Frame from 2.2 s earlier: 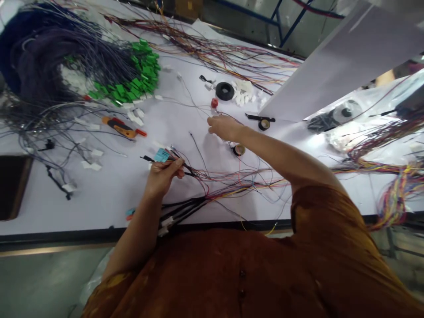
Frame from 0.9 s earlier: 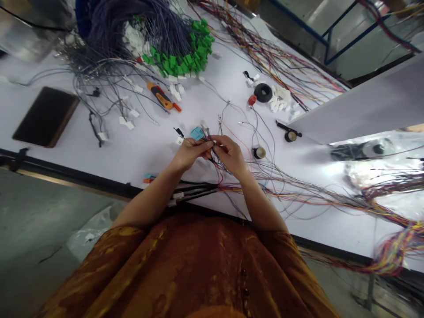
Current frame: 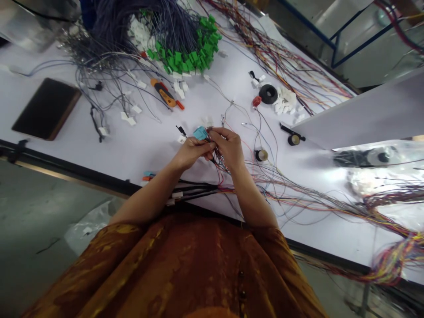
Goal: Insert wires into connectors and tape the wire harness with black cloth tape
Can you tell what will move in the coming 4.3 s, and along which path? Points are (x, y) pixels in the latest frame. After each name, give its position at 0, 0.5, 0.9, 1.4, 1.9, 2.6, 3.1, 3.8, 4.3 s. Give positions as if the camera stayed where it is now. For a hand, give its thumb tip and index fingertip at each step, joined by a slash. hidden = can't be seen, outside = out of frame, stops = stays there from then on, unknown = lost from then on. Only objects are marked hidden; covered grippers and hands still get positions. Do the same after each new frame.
small black cloth tape roll: (262, 155) (262, 155) (262, 155) (258, 156) (224, 146) (210, 155) (218, 147) (210, 152) (226, 153)
left hand: (218, 145)/(211, 153) (216, 142)/(209, 152) (215, 147)/(210, 151) (204, 150)/(199, 149) (207, 147)/(202, 146) (213, 146)/(209, 146) unknown
right hand: (210, 131)/(207, 132) (214, 150)/(211, 155) (212, 152)/(210, 158) (265, 157)/(266, 156) (224, 141)/(226, 142) (209, 169)/(207, 161) (220, 144)/(221, 143) (212, 149)/(213, 149) (230, 148)/(229, 147)

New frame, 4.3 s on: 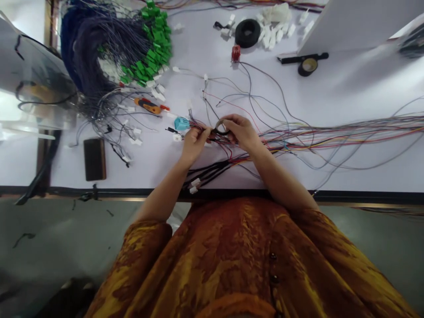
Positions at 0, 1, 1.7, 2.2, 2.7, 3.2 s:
small black cloth tape roll: (222, 128) hidden hidden (199, 131) (226, 129) (228, 133)
left hand: (213, 128)/(210, 132) (213, 127)/(212, 130) (217, 150)/(223, 147) (217, 148)/(221, 149) (213, 136)/(214, 135) (212, 133)/(213, 133)
right hand: (223, 121)/(222, 121) (202, 152)/(202, 143) (207, 146)/(202, 143) (201, 131)/(199, 127) (226, 122)/(223, 121) (224, 141)/(222, 135)

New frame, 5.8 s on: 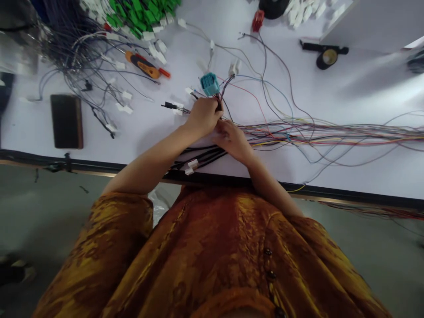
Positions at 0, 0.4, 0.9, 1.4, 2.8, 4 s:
multicolored wire harness with blue connector: hidden (227, 126) (224, 124) (218, 122) stops
small black cloth tape roll: (221, 129) (208, 112) (215, 105) (228, 123) (231, 119) hidden
right hand: (212, 136)/(212, 127) (226, 114)/(222, 116) (219, 104)/(212, 102) (222, 129)/(220, 117) (224, 121)/(221, 121) (301, 67)/(290, 84)

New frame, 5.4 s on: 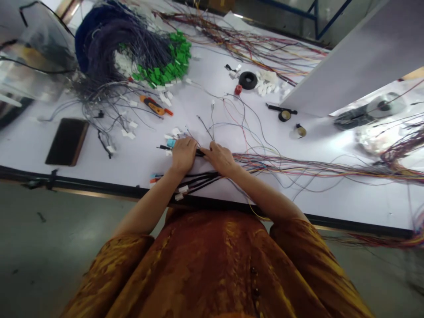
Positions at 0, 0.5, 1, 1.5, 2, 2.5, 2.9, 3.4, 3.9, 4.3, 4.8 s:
multicolored wire harness with blue connector: (200, 153) (204, 153) (206, 146) stops
red plastic connector: (238, 90) (238, 90) (205, 101) (187, 138) (192, 124) (192, 126) (193, 129) (188, 132) (191, 132) (192, 133) (194, 135)
left hand: (196, 144)/(196, 148) (196, 144)/(201, 139) (200, 118)/(197, 110) (175, 120)/(191, 135) (181, 114)/(198, 122) (182, 116)/(197, 123) (184, 118)/(196, 124) (182, 122)/(194, 124) (186, 123)/(192, 123) (188, 126)/(193, 123) (191, 126)/(196, 125)
right hand: (205, 155)/(200, 150) (241, 100)/(241, 100) (220, 105)/(222, 108) (253, 170)/(245, 171) (250, 176)/(241, 174) (246, 173)/(248, 176) (337, 134)/(321, 150) (200, 139)/(198, 139) (208, 138)/(208, 144) stops

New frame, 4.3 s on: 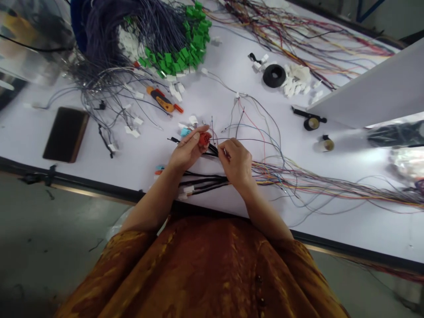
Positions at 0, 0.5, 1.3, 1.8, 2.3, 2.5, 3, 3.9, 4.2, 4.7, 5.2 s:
red plastic connector: (204, 140) (206, 142) (209, 144) (215, 145) (207, 135) stops
left hand: (200, 132)/(206, 128) (203, 132)/(209, 130) (208, 135)/(213, 134) (213, 137)/(218, 137) (202, 128)/(205, 128) stops
right hand: (221, 147)/(219, 154) (224, 146)/(222, 155) (222, 149)/(221, 157) (225, 145)/(225, 151) (248, 182)/(245, 182) (250, 179)/(245, 181) (241, 182)/(237, 177) (246, 177)/(243, 178) (246, 173)/(243, 174) (244, 176)/(242, 174) (240, 178)/(235, 179)

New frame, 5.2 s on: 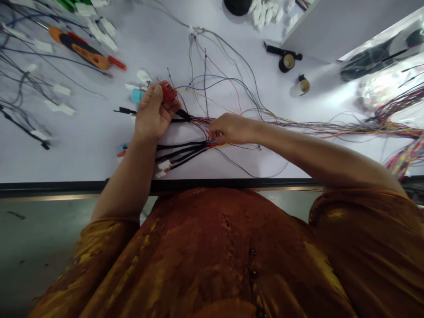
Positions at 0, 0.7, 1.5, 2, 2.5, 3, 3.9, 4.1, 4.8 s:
red plastic connector: (168, 92) (168, 92) (171, 96) (171, 95) (167, 94) (167, 94) (173, 99) (177, 103) (171, 115)
left hand: (157, 87)/(164, 86) (157, 85)/(164, 85) (160, 84)/(167, 86) (160, 82)/(165, 86) (158, 84)/(167, 87) (156, 83)/(166, 86) (167, 89)/(173, 90) (173, 94)/(177, 95) (170, 97)/(177, 110)
right hand: (219, 140)/(214, 142) (218, 142)/(215, 142) (193, 140)/(178, 131) (207, 131)/(214, 131) (171, 98)/(172, 99) (185, 98)/(185, 105) (184, 103)/(186, 111) (184, 107)/(186, 116) (220, 112)/(217, 116)

